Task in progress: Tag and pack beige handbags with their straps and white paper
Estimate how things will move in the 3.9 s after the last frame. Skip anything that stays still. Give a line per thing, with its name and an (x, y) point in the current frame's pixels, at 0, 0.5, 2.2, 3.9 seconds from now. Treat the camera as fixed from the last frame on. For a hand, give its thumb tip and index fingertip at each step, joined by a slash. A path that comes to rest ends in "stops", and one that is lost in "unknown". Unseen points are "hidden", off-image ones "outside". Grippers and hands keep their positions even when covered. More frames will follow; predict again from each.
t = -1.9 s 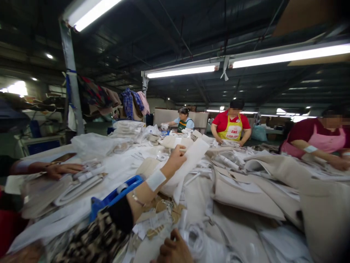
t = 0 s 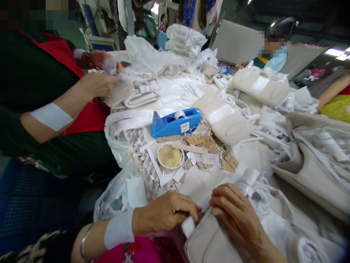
beige handbag with wrapped straps: (213, 243) (221, 255) outside outside
white paper sheet: (189, 225) (201, 212) hidden hidden
left hand: (193, 218)/(204, 231) (198, 215)/(207, 203) (228, 228)/(217, 196) (223, 228)/(218, 205)
right hand: (214, 207)/(211, 208) (215, 207)/(215, 212) outside outside

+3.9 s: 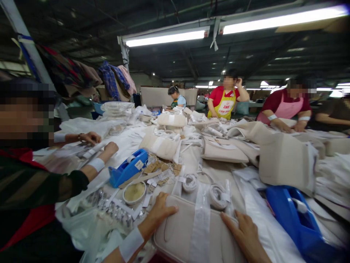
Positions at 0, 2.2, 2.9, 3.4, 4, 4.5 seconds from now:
beige handbag with wrapped straps: (198, 232) (213, 207) stops
brown hang tag with string: hidden (178, 137) (235, 139) (230, 141) (215, 171) (214, 168)
left hand: (177, 209)/(175, 200) (216, 163)/(217, 162) (221, 159)/(220, 156) (227, 163)/(227, 165) (217, 158)/(215, 163) (220, 163)/(213, 163)
right hand: (228, 216)/(228, 210) (182, 138)/(186, 139) (243, 141)/(245, 141) (235, 141)/(236, 143) unknown

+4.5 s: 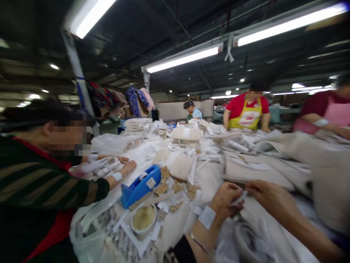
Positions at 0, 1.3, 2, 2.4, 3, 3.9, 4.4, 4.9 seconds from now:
brown hang tag with string: (241, 197) (245, 185) (243, 194) (254, 195) (259, 187) (236, 206) (252, 203) (236, 181)
left hand: (248, 191)/(238, 189) (242, 183)/(238, 175) (220, 170)/(213, 169) (221, 177)/(224, 176) (230, 204)/(234, 205) (236, 211)/(230, 203) (230, 197)/(227, 190) (228, 193)/(225, 187)
right hand: (251, 190)/(250, 194) (237, 174)/(241, 174) (233, 180)/(232, 182) (239, 179)/(241, 183) (246, 179)/(251, 183) (239, 211)/(235, 210) (242, 194)/(236, 190) (248, 200)/(234, 188)

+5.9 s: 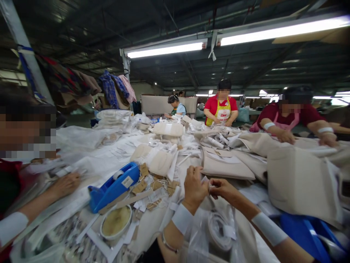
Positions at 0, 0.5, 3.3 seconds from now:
beige handbag with wrapped straps: (211, 251) (211, 251) (150, 145)
brown hang tag with string: (207, 183) (220, 176) hidden
left hand: (206, 182)/(207, 178) (208, 190)/(213, 190) (145, 138)/(141, 137)
right hand: (207, 191)/(210, 190) (218, 177)/(216, 177) (169, 148)/(173, 148)

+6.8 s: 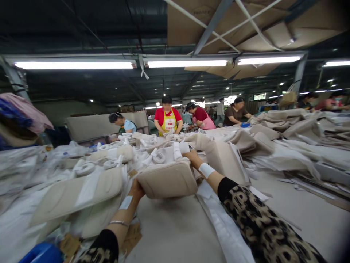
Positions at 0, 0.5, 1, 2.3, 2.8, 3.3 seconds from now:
beige handbag with wrapped straps: (167, 178) outside hidden outside outside outside
left hand: (148, 170)/(151, 168) (117, 261)/(129, 226) outside outside (134, 261)/(141, 246) (147, 225)/(157, 216)

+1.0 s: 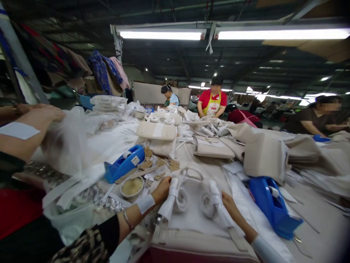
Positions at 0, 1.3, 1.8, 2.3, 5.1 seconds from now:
beige handbag with wrapped straps: (191, 226) (197, 192) (195, 195) (197, 201) (201, 208)
left hand: (178, 185)/(177, 185) (182, 177)/(180, 175) (180, 170)/(183, 167) (187, 162)/(193, 160) (213, 145)/(210, 145)
right hand: (214, 195)/(213, 198) (213, 193)/(212, 185) unknown

